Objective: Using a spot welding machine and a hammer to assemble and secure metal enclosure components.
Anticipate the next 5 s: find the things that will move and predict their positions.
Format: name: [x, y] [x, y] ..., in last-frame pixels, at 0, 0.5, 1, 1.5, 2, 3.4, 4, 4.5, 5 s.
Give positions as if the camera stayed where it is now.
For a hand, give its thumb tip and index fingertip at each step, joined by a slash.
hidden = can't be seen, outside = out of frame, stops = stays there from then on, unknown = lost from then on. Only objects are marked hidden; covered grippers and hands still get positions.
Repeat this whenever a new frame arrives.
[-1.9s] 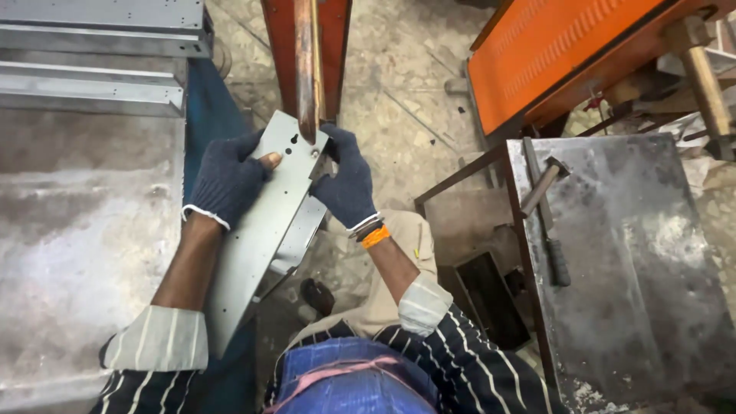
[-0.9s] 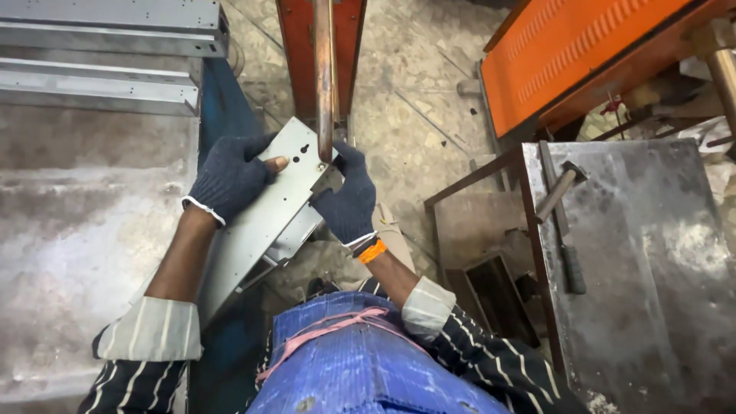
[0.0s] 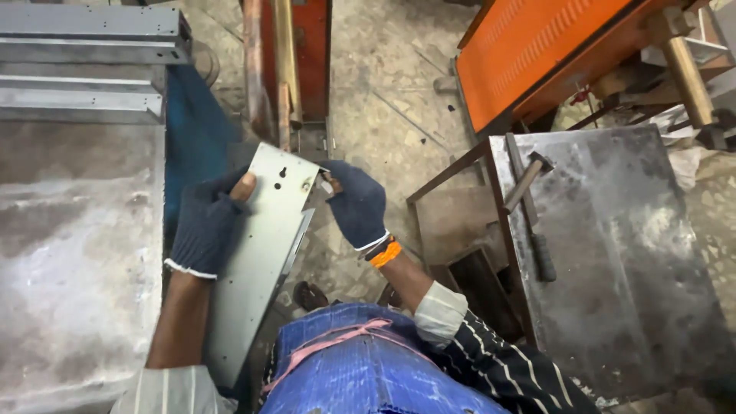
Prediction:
gray sheet metal enclosure frame: [259, 253] [274, 277] [323, 260] [378, 223] [389, 203] [360, 211] stops
hammer: [526, 182] [526, 182] [526, 182] [520, 166] [485, 210] [445, 200] [424, 205] [436, 206] [437, 205]
small flat metal strip: hidden [354, 151] [335, 174] [390, 133] [376, 105] [331, 121] [345, 115] [341, 117] [335, 123]
left hand: [253, 176]/[252, 170] [274, 192]/[274, 185] [342, 191]/[334, 199] [389, 144]/[369, 169] [390, 118]/[393, 135] [347, 130]/[349, 146] [357, 132]/[355, 153] [349, 130]/[355, 146] [347, 131]/[351, 144]
right hand: [336, 180]/[330, 162] [366, 175]/[367, 161] [433, 162]/[437, 153] [505, 182]/[501, 183] [471, 185]/[461, 188] [450, 176]/[437, 177] [434, 179]/[424, 180] [438, 177]/[437, 174] [438, 174]/[436, 173]

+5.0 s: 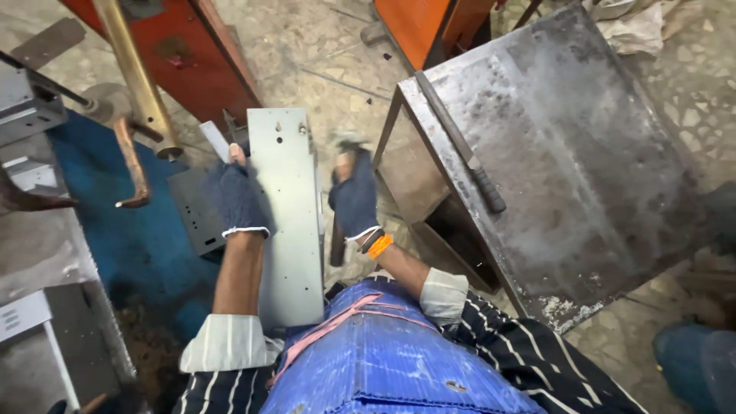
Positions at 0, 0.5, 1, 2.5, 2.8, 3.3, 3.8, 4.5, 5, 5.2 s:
gray sheet metal enclosure frame: [287, 216] [290, 217] [275, 231] [84, 306] [61, 295] [48, 299] [62, 295] [112, 276] [133, 274] [120, 307]
hammer: [343, 190] [354, 167] [431, 117] [458, 111] stops
small flat metal strip: [215, 140] [221, 140] [218, 142] [64, 179] [74, 170] [80, 171] [92, 174] [52, 165] [54, 176] [48, 205]
left hand: [230, 144]/[246, 153] [235, 142]/[253, 161] [226, 155]/[234, 180] [71, 195]/[85, 211] [77, 186]/[85, 199] [76, 186]/[82, 190] [86, 205]/[90, 182] [66, 173]/[92, 186] [67, 187]/[99, 199] [65, 217]/[103, 234]
right hand: [340, 154]/[342, 152] [344, 132]/[342, 133] [420, 116]/[426, 105] [191, 254]/[177, 182] [192, 263]/[175, 197] [189, 262]/[166, 201] [191, 268]/[174, 209] [200, 224]/[172, 156] [244, 219]/[218, 152] [248, 218]/[218, 172]

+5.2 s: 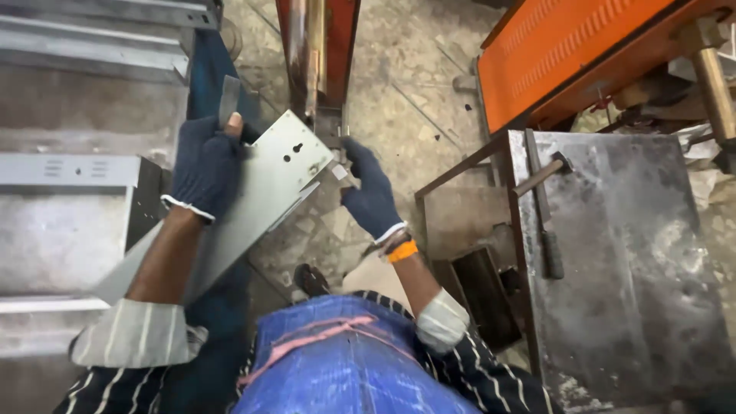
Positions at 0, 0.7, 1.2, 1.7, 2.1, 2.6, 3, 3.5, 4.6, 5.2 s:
gray sheet metal enclosure frame: [247, 207] [338, 262] [564, 303] outside outside outside [642, 261] stops
small flat metal strip: [230, 99] [403, 198] [472, 158] [503, 199] [524, 222] [479, 212] [392, 193] [164, 205] [399, 226] [384, 264]
gray sheet metal enclosure frame: [63, 228] [63, 228] [63, 228] [63, 228] [63, 228] [63, 228] [63, 228] [49, 243] [225, 295] [508, 393]
left hand: [240, 114]/[246, 142] [402, 214]/[381, 227] [472, 183]/[471, 187] [506, 215]/[508, 216] [527, 233]/[526, 246] [482, 227]/[481, 236] [394, 196]/[400, 222] [165, 225]/[144, 224] [406, 245]/[388, 262] [396, 277]/[395, 303]
right hand: [346, 189]/[346, 140] [394, 278]/[392, 268] [474, 309]/[508, 308] [663, 307]/[701, 324] [713, 242]/outside outside [548, 168]/[561, 160] [285, 215]/[288, 199] [387, 191]/[348, 188] [392, 216]/[366, 196]

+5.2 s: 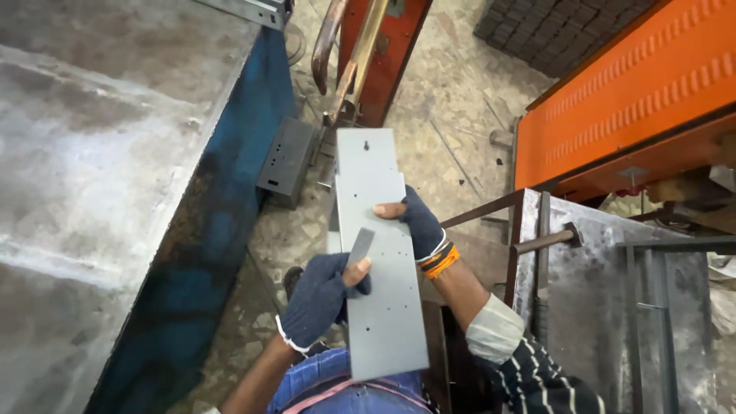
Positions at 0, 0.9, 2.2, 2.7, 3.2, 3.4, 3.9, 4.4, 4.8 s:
small flat metal strip: [360, 247] [324, 207] [287, 106] [288, 106] [290, 110] [288, 103] [294, 105] [300, 106] [296, 100]
gray sheet metal enclosure frame: [377, 247] [259, 122] [247, 93] [253, 100] [262, 111] [248, 106] [269, 129] [244, 111] [226, 94]
left hand: [367, 261]/[360, 291] [325, 219]/[334, 241] [314, 119]/[313, 95] [315, 118]/[313, 96] [318, 121]/[312, 99] [313, 114]/[306, 86] [310, 102]/[311, 76] [310, 107]/[317, 85] [307, 102]/[313, 86]
right hand: [383, 206]/[366, 183] [320, 181]/[358, 124] [316, 189]/[343, 120] [312, 178]/[344, 120] [311, 176]/[346, 123] [310, 174]/[342, 116] [312, 175]/[342, 114] [318, 173]/[347, 115] [315, 167]/[343, 109]

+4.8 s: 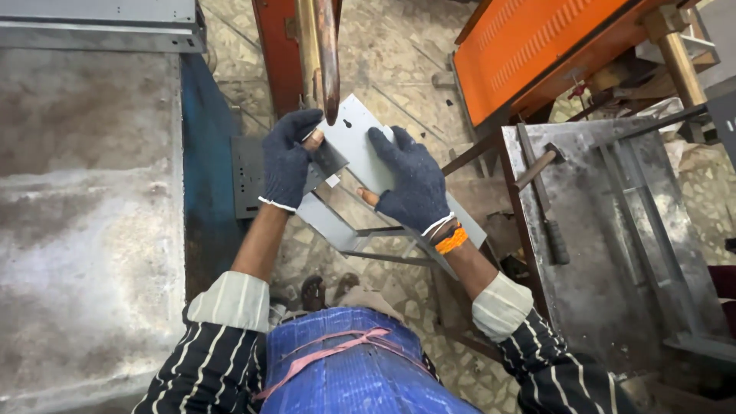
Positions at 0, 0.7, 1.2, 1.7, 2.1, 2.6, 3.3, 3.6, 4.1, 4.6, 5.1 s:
small flat metal strip: [308, 135] [289, 139] [292, 139] [291, 146] [291, 143] [291, 144] hidden hidden hidden hidden hidden
gray sheet metal enclosure frame: [374, 186] [380, 187] [381, 191] [385, 196] [386, 198] [386, 203] [385, 207] [386, 208] [388, 203] [384, 202] [383, 188]
left hand: [321, 134]/[318, 114] [302, 136]/[300, 119] [303, 134]/[301, 120] [305, 143]/[307, 125] [306, 135]/[307, 129] [306, 136]/[311, 126] [353, 181]/[311, 135] [343, 165]/[308, 136] [342, 163]/[307, 132] [340, 159]/[306, 131] [341, 146]/[297, 119]
right hand: [362, 193]/[372, 129] [356, 196]/[356, 132] [358, 199]/[357, 135] [357, 207]/[360, 140] [356, 206]/[360, 140] [354, 208]/[360, 143] [359, 213]/[361, 150] [361, 213]/[363, 150] [355, 204]/[363, 142] [356, 205]/[361, 141] [351, 194]/[356, 129]

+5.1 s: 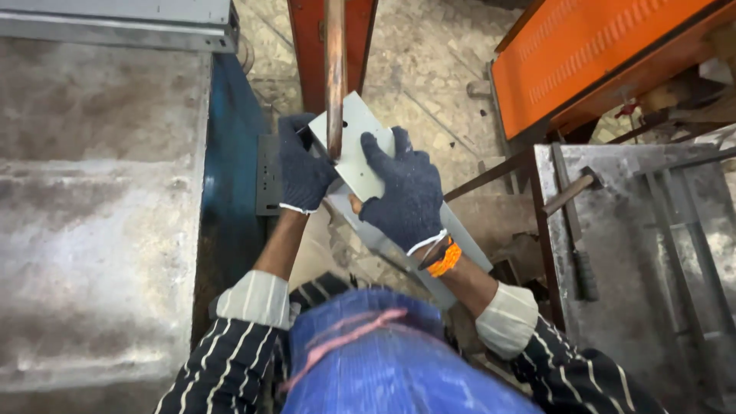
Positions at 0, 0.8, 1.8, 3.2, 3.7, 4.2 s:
gray sheet metal enclosure frame: [391, 195] [426, 178] [406, 183] [472, 265] [495, 234] [453, 233]
left hand: [354, 150]/[311, 121] [372, 170]/[325, 144] [365, 171]/[332, 127] [391, 219]/[388, 201] [368, 182]/[372, 187] [400, 183]/[396, 193]
right hand: [357, 199]/[366, 135] [392, 195]/[379, 139] [382, 200]/[382, 133] [429, 253]/[440, 186] [519, 260]/[566, 172] [563, 257]/[587, 172]

